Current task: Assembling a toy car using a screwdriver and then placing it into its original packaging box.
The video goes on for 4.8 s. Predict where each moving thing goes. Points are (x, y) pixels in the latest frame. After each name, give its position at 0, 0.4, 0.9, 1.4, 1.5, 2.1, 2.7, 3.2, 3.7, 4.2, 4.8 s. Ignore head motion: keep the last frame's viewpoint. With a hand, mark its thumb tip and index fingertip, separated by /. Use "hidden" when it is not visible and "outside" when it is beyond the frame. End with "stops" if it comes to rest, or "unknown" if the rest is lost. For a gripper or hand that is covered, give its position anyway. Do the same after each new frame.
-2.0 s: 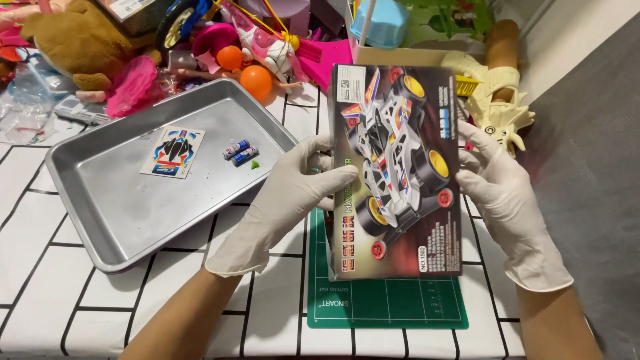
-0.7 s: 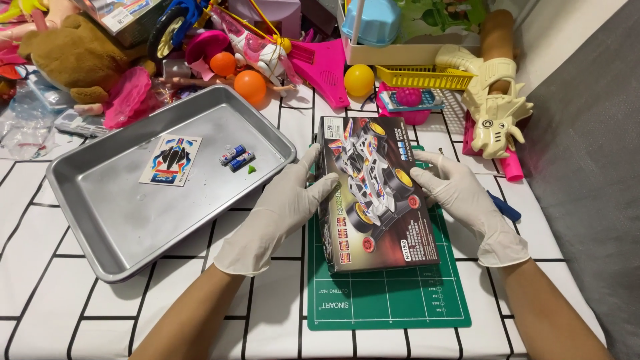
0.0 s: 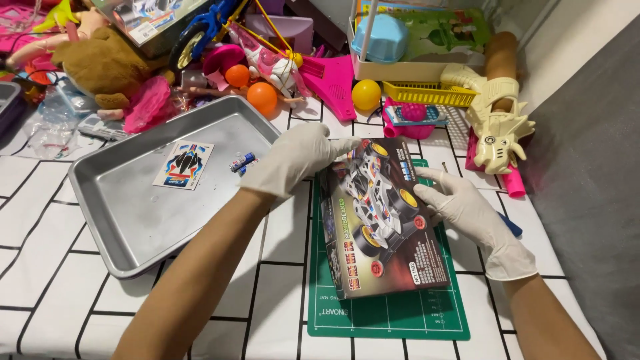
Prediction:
left hand: (359, 141)/(325, 141) (361, 157)/(329, 164) (359, 167)/(336, 165) (348, 157)/(339, 150) (347, 158)/(340, 149) (345, 150)/(344, 144) (344, 144)/(345, 138) (346, 153)/(344, 142) (349, 157)/(346, 144) (351, 156)/(345, 144) (343, 160)/(342, 152)

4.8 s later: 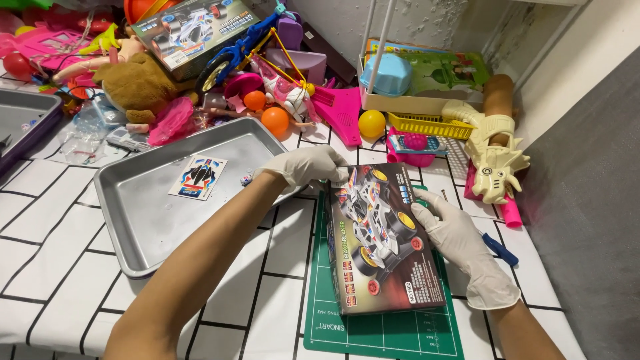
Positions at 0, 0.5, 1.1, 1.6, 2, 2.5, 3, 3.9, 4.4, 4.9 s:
dark red toy car box: (383, 238) (382, 242) (381, 250) (382, 258) (382, 261) (383, 265) stops
left hand: (348, 180)/(347, 172) (412, 177)/(395, 170) (419, 186)/(406, 181) (408, 184)/(397, 179) (403, 192)/(396, 186) (399, 198)/(389, 190) (398, 203)/(388, 197) (374, 249)/(354, 195) (348, 232)/(319, 178) (343, 246)/(314, 209)
right hand: (406, 207)/(408, 193) (408, 207)/(410, 191) (405, 210)/(410, 191) (409, 209)/(418, 187) (405, 211)/(410, 192) (404, 214)/(402, 198) (396, 216)/(400, 206) (381, 246)/(377, 199) (384, 237)/(388, 189) (378, 253)/(383, 230)

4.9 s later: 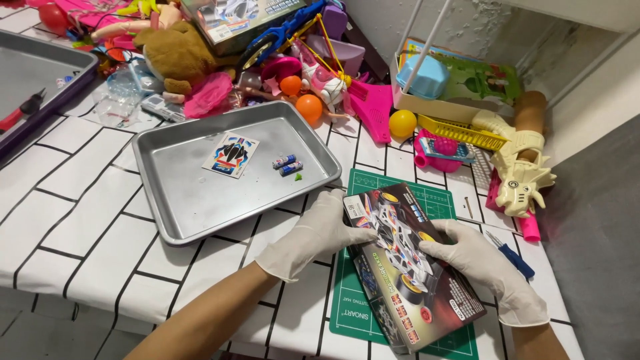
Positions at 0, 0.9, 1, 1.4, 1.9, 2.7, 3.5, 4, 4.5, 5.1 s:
dark red toy car box: (410, 266) (413, 261) (412, 260) (406, 254) (413, 243) (407, 226) (397, 216) (404, 223) (406, 234) (404, 229)
left hand: (377, 240)/(346, 201) (381, 212)/(361, 188) (376, 207)/(356, 184) (366, 190)/(354, 181) (362, 180)/(362, 183) (373, 205)/(369, 191) (368, 209)/(366, 190) (381, 207)/(366, 190) (382, 205)/(366, 186) (376, 203)/(367, 185)
right hand: (408, 251)/(412, 229) (422, 243)/(422, 227) (425, 239)/(425, 225) (434, 240)/(430, 227) (447, 230)/(439, 212) (436, 215)/(429, 206) (442, 237)/(439, 221) (459, 228)/(438, 232) (451, 222)/(435, 228) (448, 214)/(433, 224)

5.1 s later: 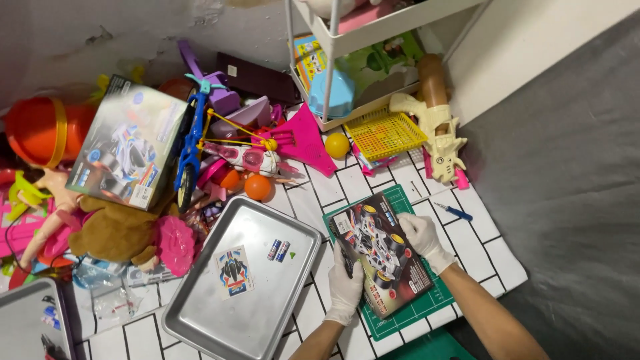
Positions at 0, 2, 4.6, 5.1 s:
dark red toy car box: (381, 254) outside outside outside
right hand: (403, 218)/(395, 222) outside outside outside

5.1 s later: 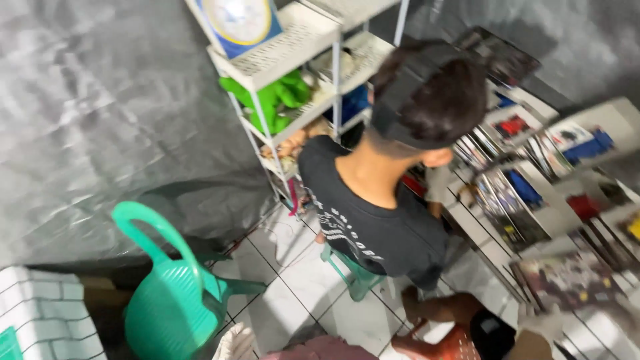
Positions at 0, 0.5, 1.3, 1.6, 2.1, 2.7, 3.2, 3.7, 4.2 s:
left hand: (227, 333)/(242, 324) (160, 358)/(177, 329) outside outside outside outside outside outside outside
right hand: (558, 304)/(550, 295) (349, 311)/(376, 288) outside outside outside outside outside outside outside

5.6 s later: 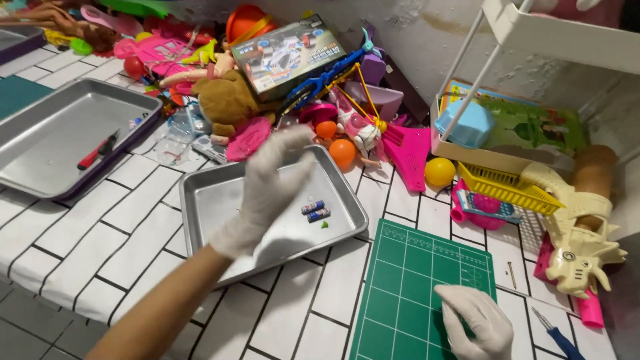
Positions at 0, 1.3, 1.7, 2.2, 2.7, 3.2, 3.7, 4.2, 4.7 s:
green Mars Adventurer toy car box: (290, 56) (349, 73) (386, 309) (419, 325) (429, 311) (435, 321) (433, 327) (432, 326) (437, 320)
left hand: (308, 157)/(311, 133) (282, 37)/(288, 49) (432, 216)/(427, 218) (498, 265)/(487, 236) (378, 284)/(363, 250) (367, 288)/(373, 249) (363, 278)/(370, 244) (361, 277)/(369, 244) (359, 283)/(376, 248)
right hand: (446, 298)/(440, 289) (521, 289)/(515, 275) (526, 281)/(519, 269) (494, 285)/(490, 264) (488, 297)/(485, 286) (492, 305)/(482, 293) (498, 307)/(480, 296) (496, 308)/(484, 306) (509, 306)/(513, 330)

